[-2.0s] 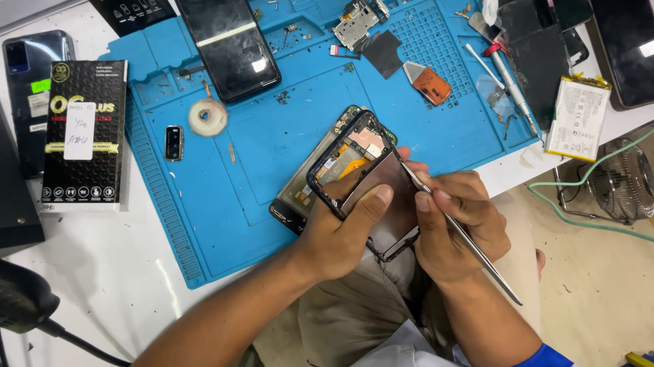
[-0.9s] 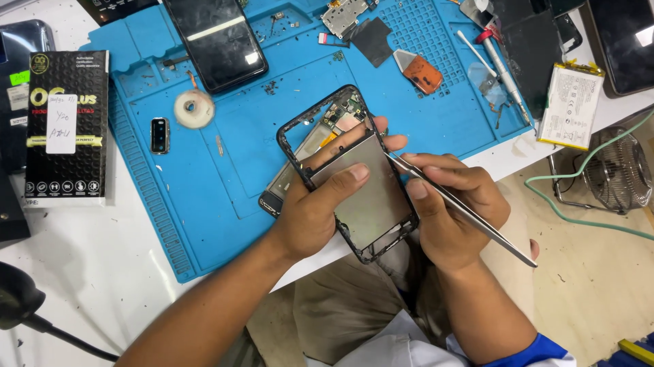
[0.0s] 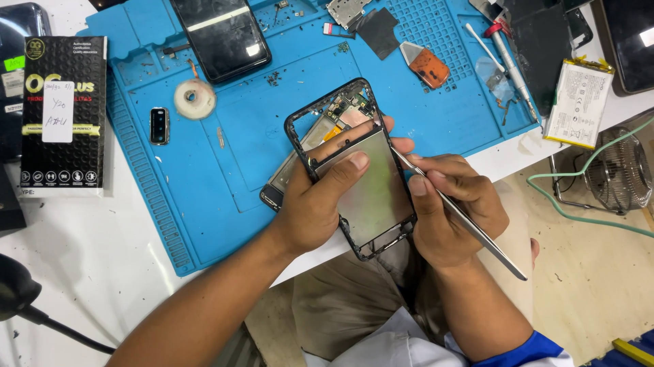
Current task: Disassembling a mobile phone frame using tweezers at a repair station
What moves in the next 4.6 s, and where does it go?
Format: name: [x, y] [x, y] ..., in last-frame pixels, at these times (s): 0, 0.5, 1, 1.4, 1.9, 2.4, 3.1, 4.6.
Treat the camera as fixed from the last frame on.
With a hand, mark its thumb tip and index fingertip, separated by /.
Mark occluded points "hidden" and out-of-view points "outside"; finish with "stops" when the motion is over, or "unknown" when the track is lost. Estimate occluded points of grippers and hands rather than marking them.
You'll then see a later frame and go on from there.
black phone frame with metal plate: [358, 171] [359, 178] [370, 182] [364, 180] [373, 186] [388, 198] [392, 206] [376, 190]
long metal tweezers: [459, 214] [455, 220] [467, 215] [484, 217] [499, 224] [459, 237] [531, 215] [527, 233]
left hand: [363, 156]/[390, 124] [369, 159]/[390, 132] [383, 167]/[405, 138] [374, 162]/[400, 135] [390, 179]/[415, 148] [417, 173]/[450, 175] [417, 196]/[424, 213] [387, 178]/[409, 154]
right hand: [418, 177]/[433, 183] [409, 170]/[430, 187] [417, 168]/[439, 183] [437, 179]/[458, 188] [457, 173]/[461, 167] [435, 167]/[430, 178] [470, 169]/[463, 184] [468, 183]/[473, 199]

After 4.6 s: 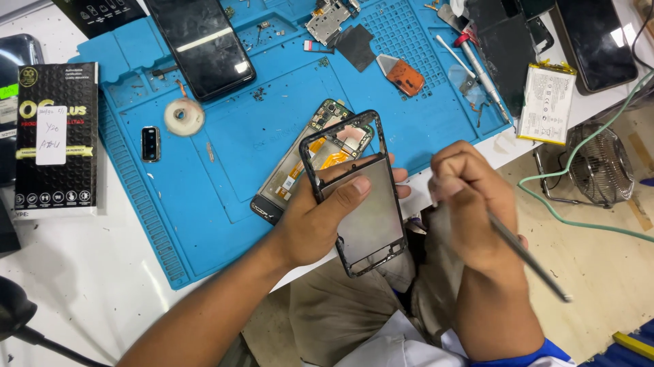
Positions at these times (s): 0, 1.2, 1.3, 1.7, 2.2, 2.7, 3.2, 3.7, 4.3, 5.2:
black phone frame with metal plate: [357, 195] [359, 195] [358, 194] [356, 195] [355, 196] [348, 188] [338, 213] [353, 226] [348, 218] [345, 209]
long metal tweezers: [501, 228] [477, 248] [519, 238] [558, 207] [550, 212] [460, 244] [469, 232] [461, 233] [443, 241] [417, 233]
left hand: [365, 183]/[387, 160] [365, 183]/[389, 160] [364, 182]/[391, 163] [363, 181]/[387, 163] [364, 183]/[390, 162] [357, 180]/[372, 134] [278, 138]/[347, 112] [337, 169]/[368, 131] [324, 159]/[356, 125] [322, 160]/[349, 119]
right hand: [444, 184]/[449, 198] [434, 192]/[434, 208] [455, 185]/[458, 194] [512, 187]/[480, 188] [537, 184]/[473, 173] [392, 212]/[399, 223] [390, 224]/[404, 242] [411, 204]/[426, 196] [398, 203]/[418, 216] [383, 195]/[399, 208]

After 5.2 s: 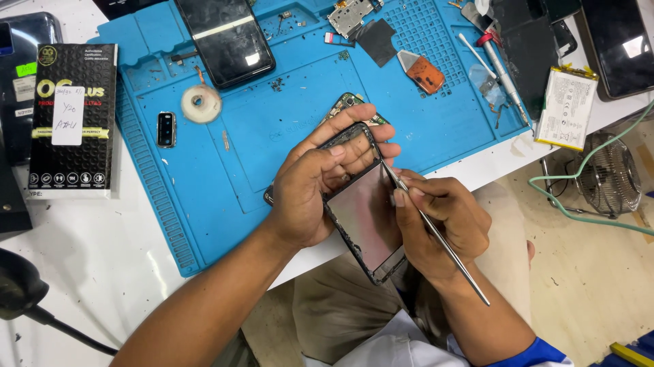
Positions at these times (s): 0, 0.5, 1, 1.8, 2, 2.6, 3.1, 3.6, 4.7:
black phone frame with metal plate: [363, 204] [367, 205] [370, 203] [373, 210] [367, 207] [365, 203] [369, 206] [375, 215] [370, 208]
long metal tweezers: [434, 231] [441, 231] [441, 227] [454, 233] [452, 234] [448, 234] [438, 230] [470, 233] [444, 231]
left hand: [343, 153]/[371, 113] [346, 155]/[376, 116] [344, 142]/[375, 117] [350, 149]/[375, 121] [343, 148]/[377, 119] [341, 148]/[373, 115] [343, 152]/[373, 117] [356, 154]/[388, 126] [349, 153]/[379, 123]
right hand: [401, 191]/[417, 206] [403, 190]/[421, 206] [404, 187]/[419, 200] [414, 200]/[427, 202] [409, 194]/[427, 201] [407, 192]/[426, 205] [401, 187]/[418, 205] [429, 194]/[444, 203] [405, 189]/[425, 210]

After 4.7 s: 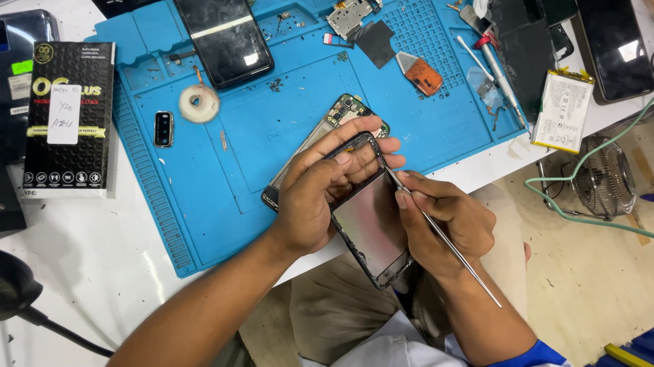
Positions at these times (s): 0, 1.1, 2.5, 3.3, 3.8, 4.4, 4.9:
black phone frame with metal plate: [367, 210] [373, 218] [369, 216] [373, 222] [369, 218] [373, 217] [359, 213]
long metal tweezers: [440, 232] [445, 232] [447, 236] [472, 237] [458, 239] [457, 236] [481, 231]
left hand: [346, 154]/[377, 124] [357, 163]/[385, 133] [351, 158]/[384, 129] [353, 158]/[387, 132] [347, 155]/[381, 126] [350, 158]/[375, 130] [333, 153]/[353, 129]
right hand: [402, 191]/[422, 211] [407, 184]/[425, 207] [401, 193]/[419, 209] [427, 201]/[442, 208] [412, 200]/[426, 211] [412, 195]/[424, 200] [433, 197]/[448, 198]

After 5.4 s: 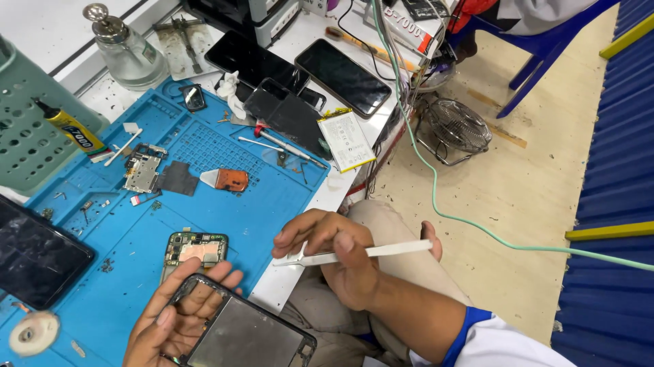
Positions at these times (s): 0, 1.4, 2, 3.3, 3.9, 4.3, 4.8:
black phone frame with metal plate: [237, 331] [210, 343] [212, 344] [216, 337] [213, 337] [215, 336] [220, 332]
long metal tweezers: [352, 255] [295, 308] [294, 311] [287, 308] [285, 307] [290, 299] [290, 302]
left hand: [169, 306]/[196, 261] [147, 312]/[191, 266] [148, 311]/[194, 267] [152, 307]/[198, 263] [154, 309]/[202, 266] [152, 308]/[199, 265] [157, 307]/[206, 263]
right hand: [342, 236]/[307, 254] [253, 302]/[266, 302] [255, 302]/[268, 305] [253, 301]/[257, 301] [250, 298]/[258, 296] [258, 293]/[266, 291] [251, 294]/[260, 294]

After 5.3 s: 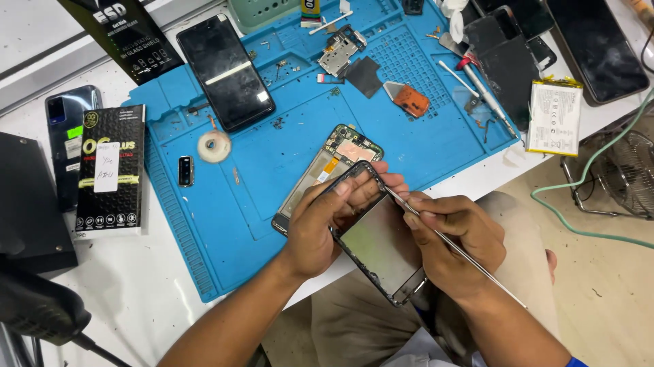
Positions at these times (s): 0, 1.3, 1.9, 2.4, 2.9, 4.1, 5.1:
black phone frame with metal plate: [376, 234] [372, 231] [371, 235] [371, 231] [357, 228] [352, 230] [381, 241]
long metal tweezers: [455, 247] [448, 236] [462, 234] [451, 233] [459, 244] [491, 233] [439, 243]
left hand: [346, 183]/[387, 166] [342, 181]/[386, 170] [338, 177]/[383, 165] [338, 178]/[378, 167] [329, 175]/[359, 165] [322, 174]/[344, 168] [369, 194]/[401, 179]
right hand: [409, 215]/[425, 224] [403, 209]/[421, 217] [419, 214]/[432, 213] [409, 212]/[421, 217] [419, 218]/[434, 215] [450, 210]/[461, 207] [399, 203]/[403, 193]

